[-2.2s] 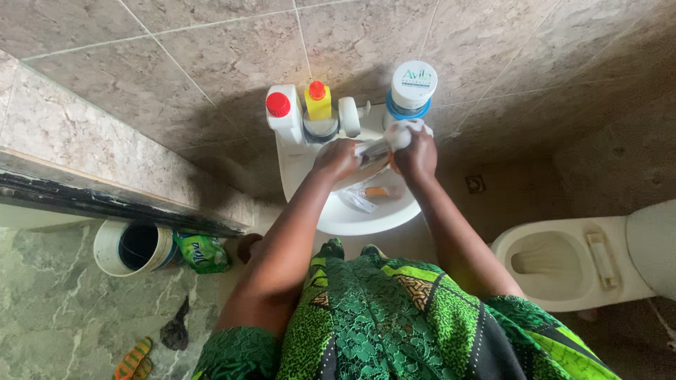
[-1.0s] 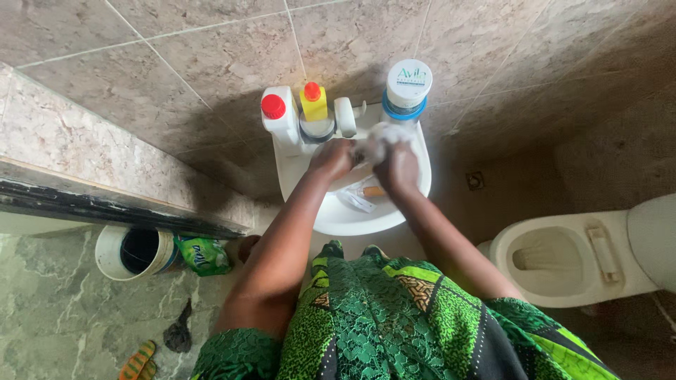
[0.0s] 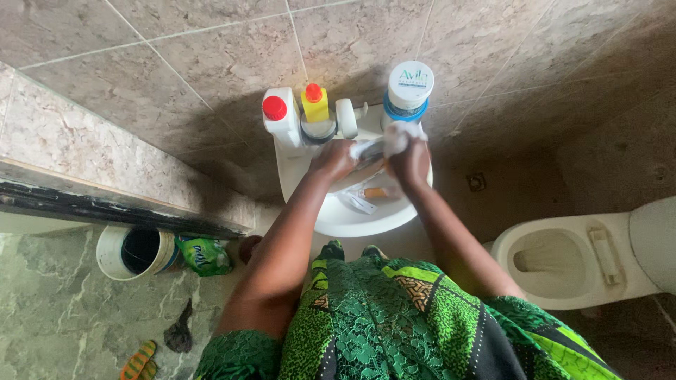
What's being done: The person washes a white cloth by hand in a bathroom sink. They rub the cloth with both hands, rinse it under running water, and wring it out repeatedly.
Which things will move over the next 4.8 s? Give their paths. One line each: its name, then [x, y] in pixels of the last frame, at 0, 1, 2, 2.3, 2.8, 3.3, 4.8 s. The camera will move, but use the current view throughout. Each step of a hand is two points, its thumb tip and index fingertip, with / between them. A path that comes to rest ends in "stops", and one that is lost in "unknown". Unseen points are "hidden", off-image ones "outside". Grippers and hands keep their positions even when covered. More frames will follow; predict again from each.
round white plastic lid: [369, 158] [357, 170] [361, 161] [373, 157] [373, 157] [377, 156] [367, 154]
soapy orange sponge: [397, 141] [372, 152] [383, 151] [406, 144] [403, 144] [412, 146] [387, 167]
right hand: [392, 149]/[397, 133] [379, 155]/[378, 149] [375, 156]/[382, 142] [403, 144]/[409, 139] [399, 142]/[406, 131] [405, 140]/[416, 131] [395, 149]/[392, 149]

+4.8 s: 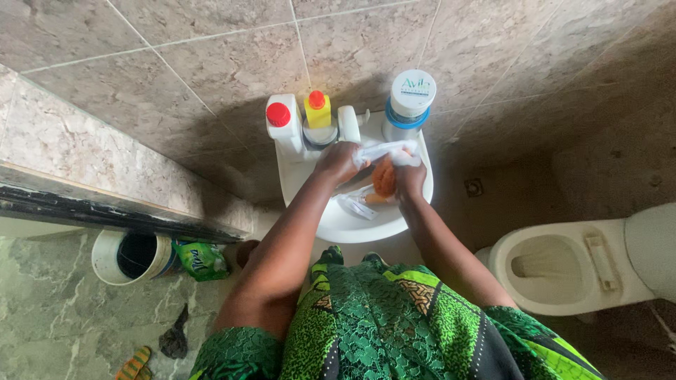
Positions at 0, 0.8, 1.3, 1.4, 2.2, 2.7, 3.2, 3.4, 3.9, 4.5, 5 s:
soapy orange sponge: [389, 170] [386, 172] [383, 165] [383, 164] [406, 152] [410, 149] [410, 146] [387, 147] stops
left hand: [368, 164]/[363, 156] [369, 162]/[363, 156] [364, 160]/[361, 156] [362, 156]/[362, 154] [366, 164]/[360, 156] [366, 164]/[361, 156] [365, 162]/[361, 151] [354, 153]/[361, 149] [355, 157]/[358, 149] stops
right hand: [397, 153]/[393, 153] [392, 156]/[391, 151] [389, 151]/[389, 151] [385, 149]/[388, 148] [400, 149]/[408, 142] [406, 144]/[414, 135] [405, 142]/[409, 133] [380, 156]/[391, 138] [384, 155]/[398, 138] [387, 152]/[401, 137] [384, 162]/[392, 139]

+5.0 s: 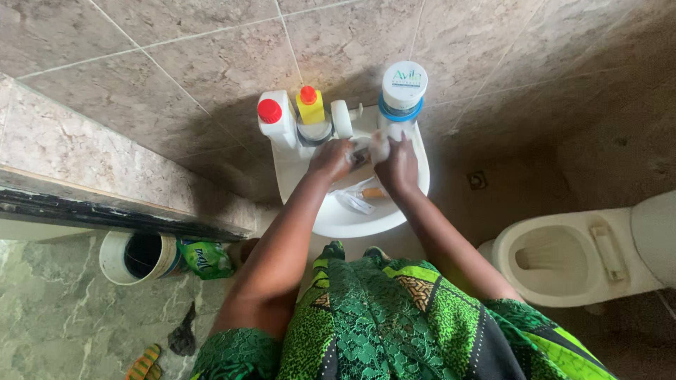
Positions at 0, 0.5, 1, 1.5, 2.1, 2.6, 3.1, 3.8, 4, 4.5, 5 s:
round white plastic lid: [360, 158] [363, 157] [371, 157] [356, 166] [355, 164] [356, 163] [359, 163] [368, 158] [371, 156] stops
soapy orange sponge: [383, 144] [389, 142] [408, 158] [370, 152] [371, 144] [376, 143] [377, 144] [393, 141] [403, 139] [404, 144] [410, 147]
left hand: [351, 157]/[352, 154] [354, 157]/[357, 149] [364, 161]/[353, 146] [359, 159]/[355, 157] [356, 153]/[354, 151] [361, 154]/[357, 151] [363, 159]/[356, 157] [360, 162]/[357, 154] [364, 160]/[360, 148] stops
right hand: [380, 159]/[387, 136] [387, 153]/[391, 136] [417, 137]/[411, 135] [369, 159]/[379, 141] [367, 153]/[375, 135] [371, 154]/[382, 136] [379, 154]/[386, 138] [384, 146]/[391, 136] [395, 142]/[404, 127] [397, 140]/[406, 131] [408, 141]/[414, 133]

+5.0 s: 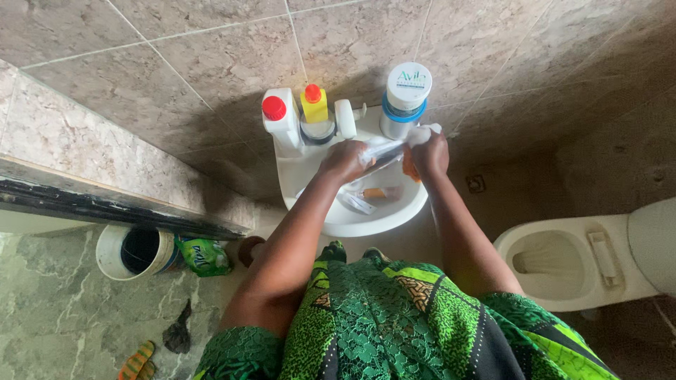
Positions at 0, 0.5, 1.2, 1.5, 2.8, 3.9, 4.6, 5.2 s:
round white plastic lid: [381, 157] [379, 158] [381, 158] [376, 157] [362, 165] [379, 160] [371, 162] [372, 162]
soapy orange sponge: [416, 146] [408, 144] [411, 144] [405, 144] [377, 162] [410, 147] [392, 153] [394, 150]
left hand: [373, 161]/[366, 156] [374, 162]/[368, 155] [375, 162]/[368, 155] [376, 162]/[368, 156] [360, 167]/[358, 165] [367, 168]/[362, 158] stops
right hand: [414, 140]/[421, 132] [397, 145]/[408, 134] [404, 140]/[413, 133] [401, 144]/[405, 136] [372, 171]/[385, 151] [400, 143]/[412, 138] [392, 156]/[404, 141] [386, 159]/[398, 136]

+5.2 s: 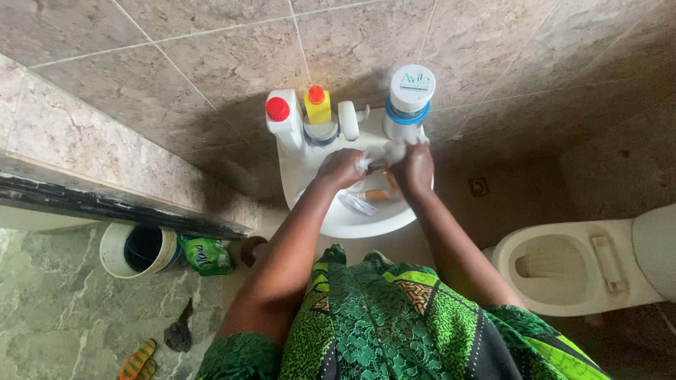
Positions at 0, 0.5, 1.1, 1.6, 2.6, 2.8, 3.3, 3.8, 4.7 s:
round white plastic lid: [375, 165] [376, 165] [368, 169] [377, 166] [381, 168] [380, 174] [348, 191] stops
soapy orange sponge: [397, 153] [407, 154] [389, 155] [407, 155] [418, 165] [421, 174] [412, 180] [382, 184] [390, 186]
left hand: [368, 173]/[362, 163] [375, 172]/[362, 164] [368, 167]/[364, 162] [370, 171]/[362, 161] [373, 178]/[365, 170] [369, 184]/[365, 179] [360, 222]/[361, 204] [356, 235]/[343, 206] [310, 206]/[310, 202]
right hand: [389, 162]/[402, 140] [403, 152]/[407, 143] [386, 165]/[391, 149] [398, 160]/[408, 147] [413, 152]/[419, 149] [415, 159]/[417, 158] [409, 181]/[408, 175] [382, 194]/[382, 175] [389, 197]/[387, 184]

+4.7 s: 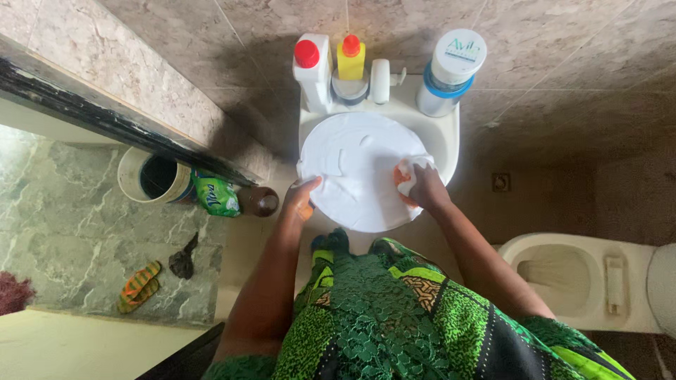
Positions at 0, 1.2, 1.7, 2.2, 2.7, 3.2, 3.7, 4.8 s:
soapy orange sponge: [409, 176] [414, 152] [413, 153] [406, 154] [360, 167] [349, 156] [349, 142] [388, 183]
left hand: [319, 179]/[320, 175] [358, 192]/[348, 162] [356, 198]/[345, 168] [355, 201]/[345, 169] [353, 194]/[339, 163] stops
right hand: [405, 188]/[406, 173] [398, 160]/[405, 152] [408, 175]/[409, 157] [400, 179]/[395, 162] [369, 185]/[363, 171] [361, 168]/[353, 157] [353, 154]/[346, 144] [397, 202]/[386, 191]

